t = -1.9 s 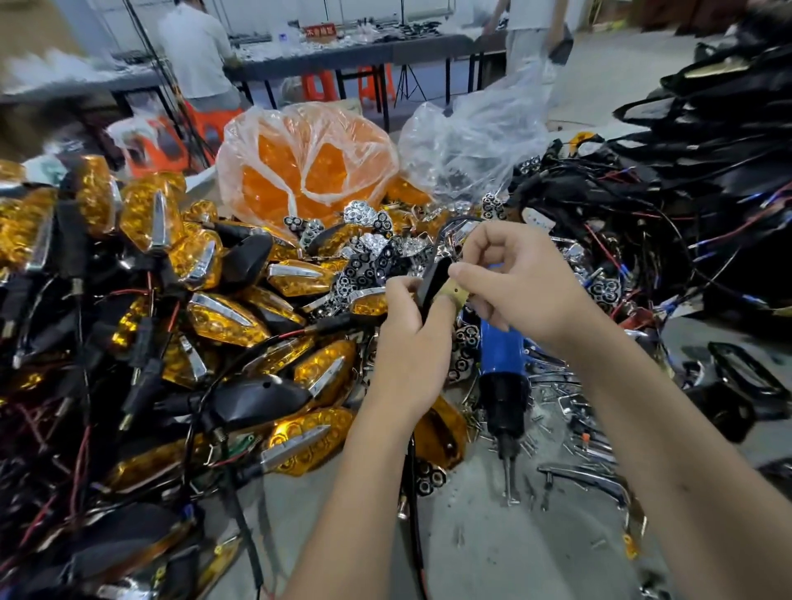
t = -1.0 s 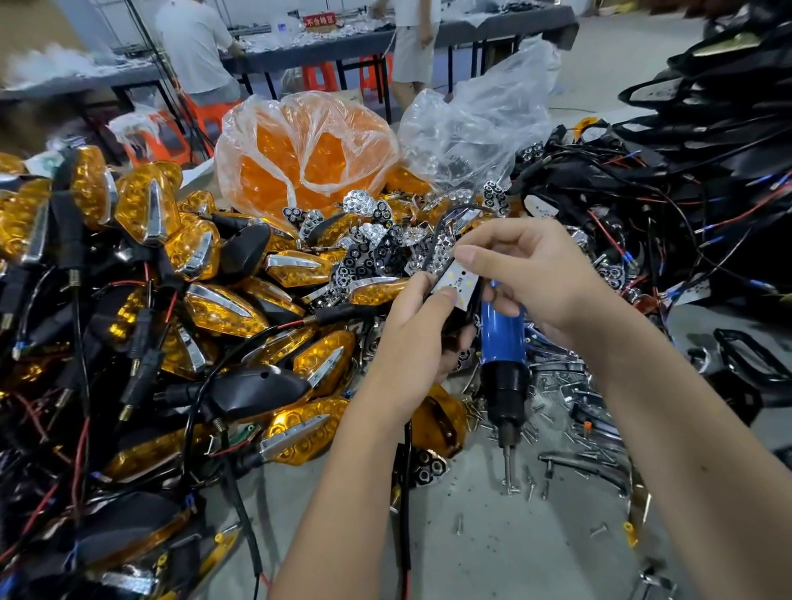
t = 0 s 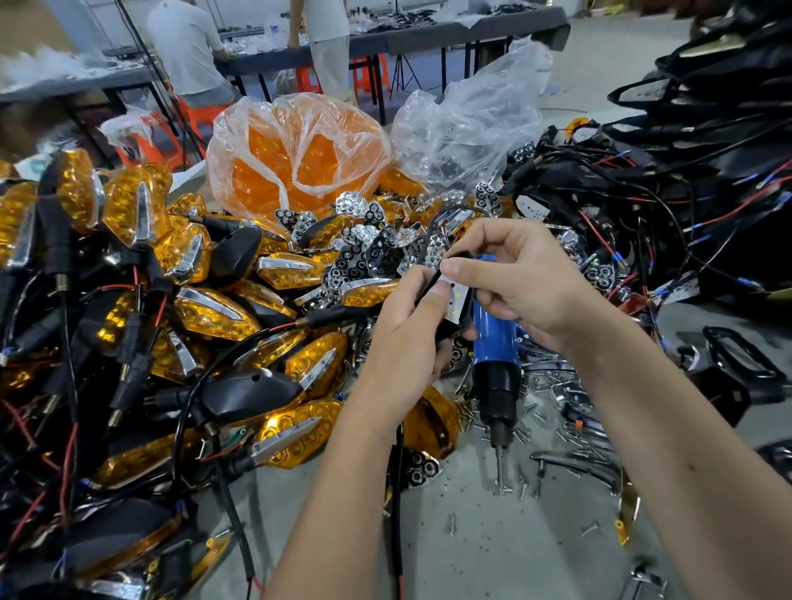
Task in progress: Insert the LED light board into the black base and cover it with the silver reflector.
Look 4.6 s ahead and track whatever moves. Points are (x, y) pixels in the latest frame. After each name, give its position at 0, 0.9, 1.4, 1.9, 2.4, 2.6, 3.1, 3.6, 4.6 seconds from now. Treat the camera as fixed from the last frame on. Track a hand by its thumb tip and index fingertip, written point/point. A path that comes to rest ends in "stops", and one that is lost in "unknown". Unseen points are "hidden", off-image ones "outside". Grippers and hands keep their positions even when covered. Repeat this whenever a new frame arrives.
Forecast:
black lamp base with cable: (443, 304) (443, 307) (440, 320) (441, 321) (440, 327) (438, 327) (367, 301) (375, 302) (403, 305)
white LED board: (452, 298) (447, 301) (441, 312) (441, 313) (440, 321) (438, 321) (364, 288) (369, 291) hidden
silver reflector: hidden hidden hidden hidden hidden hidden hidden (449, 327) (400, 292)
left hand: (440, 280)/(453, 287) (374, 275)/(387, 263) (392, 288)/(415, 284) (339, 284)/(352, 271) (444, 312)/(465, 273) (442, 298)/(461, 289) (367, 281)/(391, 264) (366, 287)/(380, 273) (407, 277)/(428, 279)
right hand: (444, 267)/(457, 268) (447, 269)/(441, 271) (437, 276)/(432, 282) (437, 275)/(433, 285) (430, 282)/(425, 287) (430, 281)/(425, 285) (435, 276)/(435, 283) (429, 353)/(440, 342) (396, 284)/(392, 244)

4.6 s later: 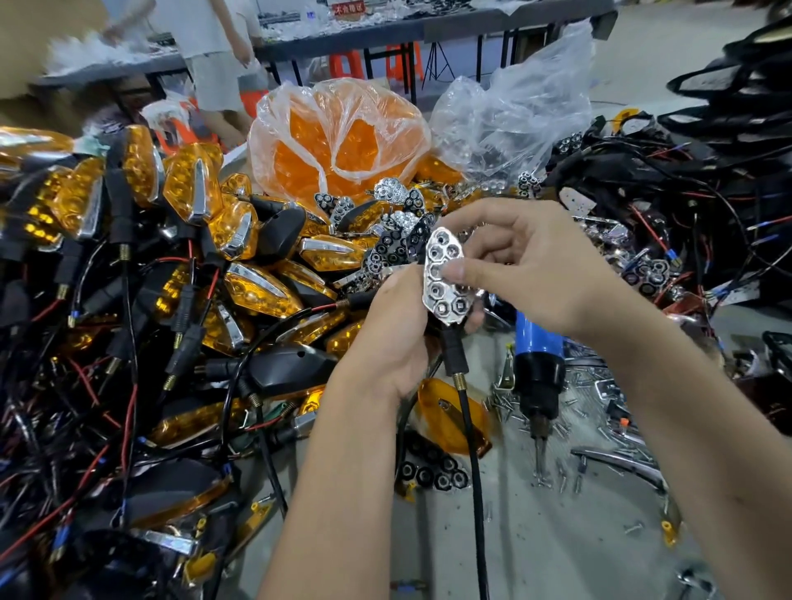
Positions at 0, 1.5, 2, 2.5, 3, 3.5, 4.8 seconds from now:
black lamp base with cable: (447, 291) (461, 266) (459, 254) (457, 266) (452, 267) (447, 262) (383, 311)
silver reflector: (445, 277) (452, 254) (452, 245) (450, 260) (446, 261) (440, 254) (375, 304)
orange lamp cover: (453, 417) (453, 417) (453, 417) (453, 417) (453, 417) (453, 417) (456, 387)
left hand: (450, 264)/(472, 266) (429, 240)/(437, 229) (430, 247)/(434, 232) (444, 251)/(439, 226) (435, 255)/(435, 241) (431, 239)/(430, 246) (381, 235)/(364, 272)
right hand: (443, 269)/(440, 229) (456, 259)/(460, 259) (453, 263)/(463, 237) (464, 252)/(458, 254) (465, 271)/(458, 256) (458, 265)/(452, 256) (459, 370)/(473, 365)

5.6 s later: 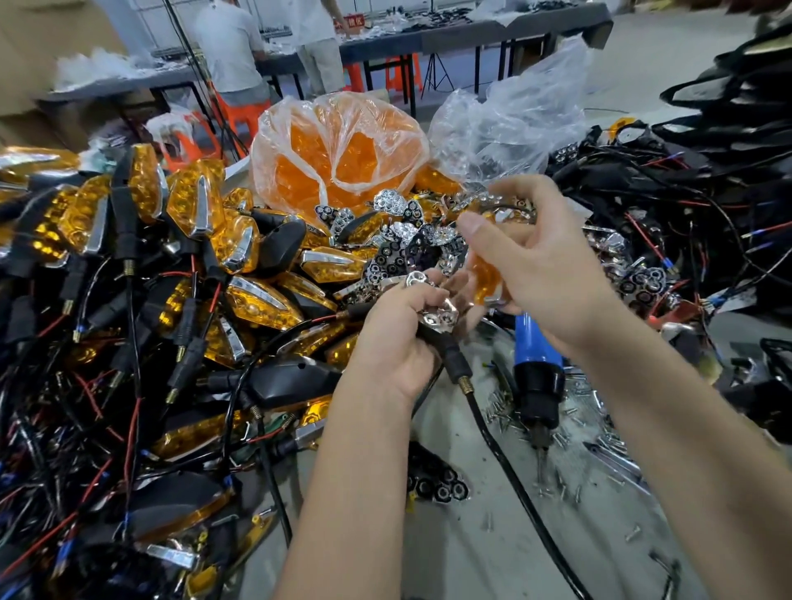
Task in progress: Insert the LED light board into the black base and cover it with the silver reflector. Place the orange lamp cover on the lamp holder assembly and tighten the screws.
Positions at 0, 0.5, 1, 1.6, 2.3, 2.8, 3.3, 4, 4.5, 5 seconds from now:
black lamp base with cable: (436, 322) (449, 322) (461, 323) (456, 317) (462, 298) (452, 288) (426, 262) (443, 265) (440, 268) (438, 271)
orange lamp cover: (490, 266) (457, 300) (472, 302) (459, 302) (466, 286) (445, 282) (402, 272) (421, 266) hidden hidden
left hand: (448, 303)/(446, 274) (452, 302)/(468, 287) (471, 310)/(485, 311) (461, 286)/(479, 301) (452, 229)/(456, 249) (415, 243)/(440, 237) (391, 243)/(418, 235) (407, 242)/(425, 247) unknown
right hand: (461, 216)/(480, 207) (435, 242)/(445, 274) (479, 226)/(496, 287) (462, 245)/(458, 273) (455, 225)/(418, 272) (449, 227)/(423, 272) (410, 274)/(423, 274) (415, 255)/(430, 288) unknown

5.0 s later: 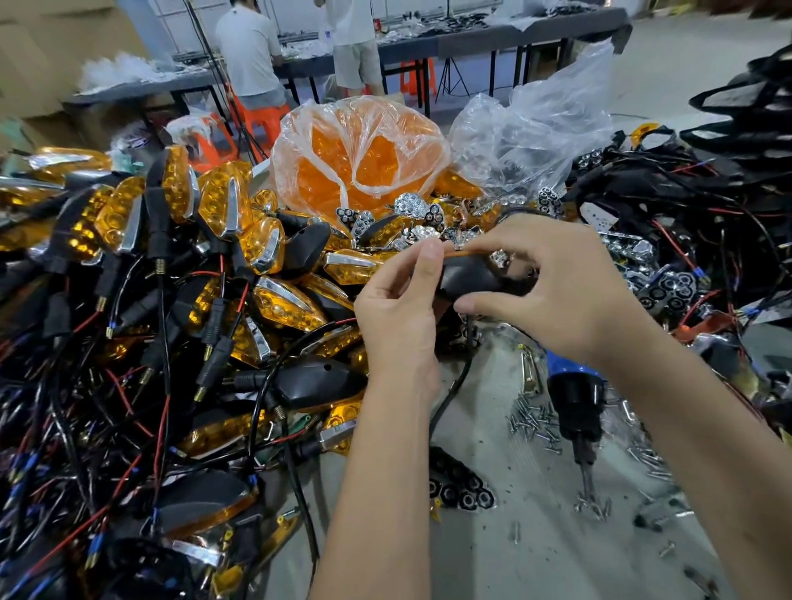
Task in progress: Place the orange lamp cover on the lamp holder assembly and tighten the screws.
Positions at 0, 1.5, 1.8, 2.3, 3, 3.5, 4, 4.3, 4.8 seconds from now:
black lamp base with cable: (468, 276) (486, 268) (493, 262) (484, 256) (485, 254) (505, 270) (493, 288) (485, 282) (464, 282)
orange lamp cover: hidden (457, 296) (487, 283) (475, 268) (492, 272) (506, 282) (494, 276) (496, 269) (464, 257)
left hand: (442, 244)/(447, 243) (460, 249)/(457, 250) (454, 256)/(463, 238) (448, 249)/(445, 234) (459, 254)/(459, 236) (472, 256)/(483, 245) (462, 248)/(462, 282) (456, 242)/(461, 265) (433, 230)/(443, 264)
right hand: (451, 290)/(454, 264) (482, 268)/(476, 255) (497, 231)/(487, 298) (467, 280)/(458, 254) (469, 257)/(464, 248) (490, 237)/(499, 268) (469, 290)/(483, 267) (474, 299)/(473, 270) (461, 265)/(487, 297)

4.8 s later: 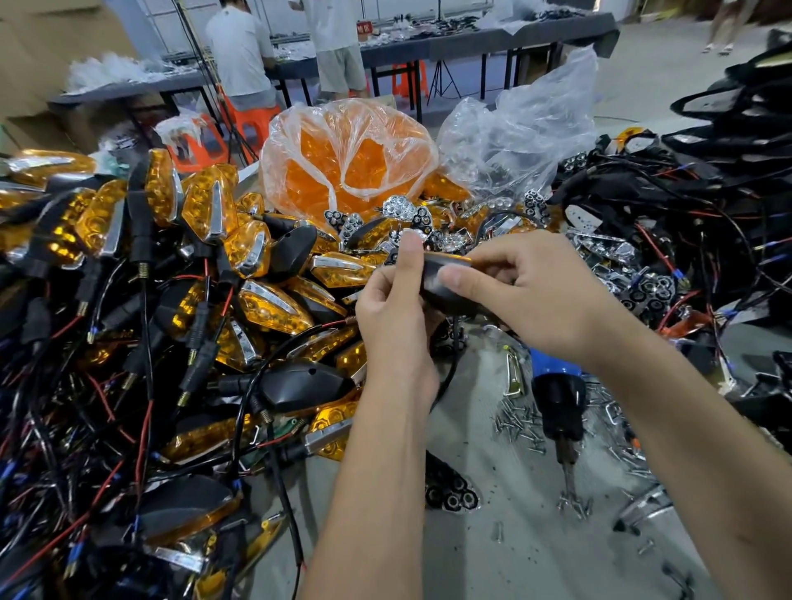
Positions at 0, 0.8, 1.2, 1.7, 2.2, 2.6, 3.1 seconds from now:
black lamp base with cable: (448, 285) (354, 295) (413, 322) (440, 331) (453, 333) stops
orange lamp cover: (448, 260) (377, 295) (407, 294) (442, 294) stops
small silver screw: hidden hidden hidden (469, 297) (469, 303) (453, 301) (455, 299)
left hand: (416, 234)/(428, 266) (347, 246)/(391, 281) (433, 282)/(434, 278) (440, 263)/(463, 305) (446, 266)/(482, 307) (444, 265)/(488, 300) (446, 263)/(495, 303)
right hand: (444, 268)/(471, 300) (499, 438)/(482, 423) (471, 386)/(473, 384) (471, 286)/(471, 287) (460, 286)/(457, 289) (455, 297)/(450, 298) (462, 292)/(456, 290)

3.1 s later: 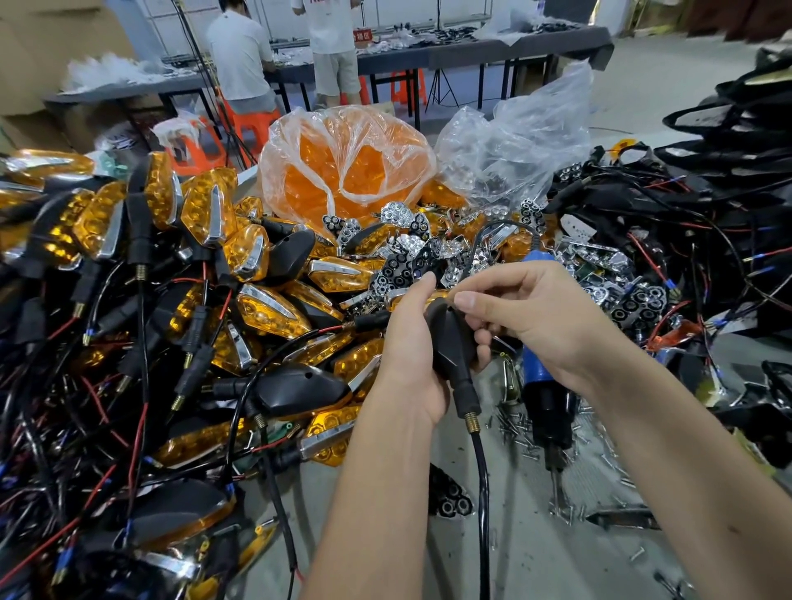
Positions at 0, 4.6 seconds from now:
black lamp base with cable: (450, 339) (463, 363)
left hand: (443, 270)/(491, 310) (438, 312)/(465, 338)

